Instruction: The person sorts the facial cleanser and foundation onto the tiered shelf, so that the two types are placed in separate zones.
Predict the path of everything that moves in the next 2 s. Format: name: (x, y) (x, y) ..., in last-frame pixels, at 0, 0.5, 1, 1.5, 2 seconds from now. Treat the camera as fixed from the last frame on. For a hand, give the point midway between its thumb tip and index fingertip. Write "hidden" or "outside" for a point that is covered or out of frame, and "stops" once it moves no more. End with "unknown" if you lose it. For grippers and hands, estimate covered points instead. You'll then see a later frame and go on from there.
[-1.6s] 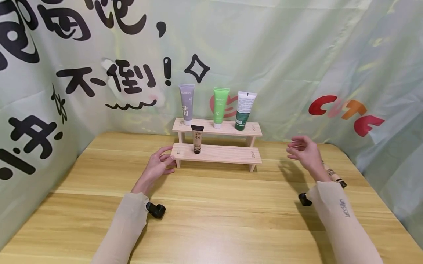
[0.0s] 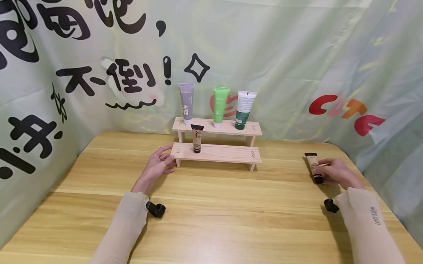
beige foundation tube with black cap: (314, 168) (297, 161) (280, 155) (269, 146) (253, 141)
right hand: (322, 167) (302, 160) (285, 154) (273, 146) (255, 144)

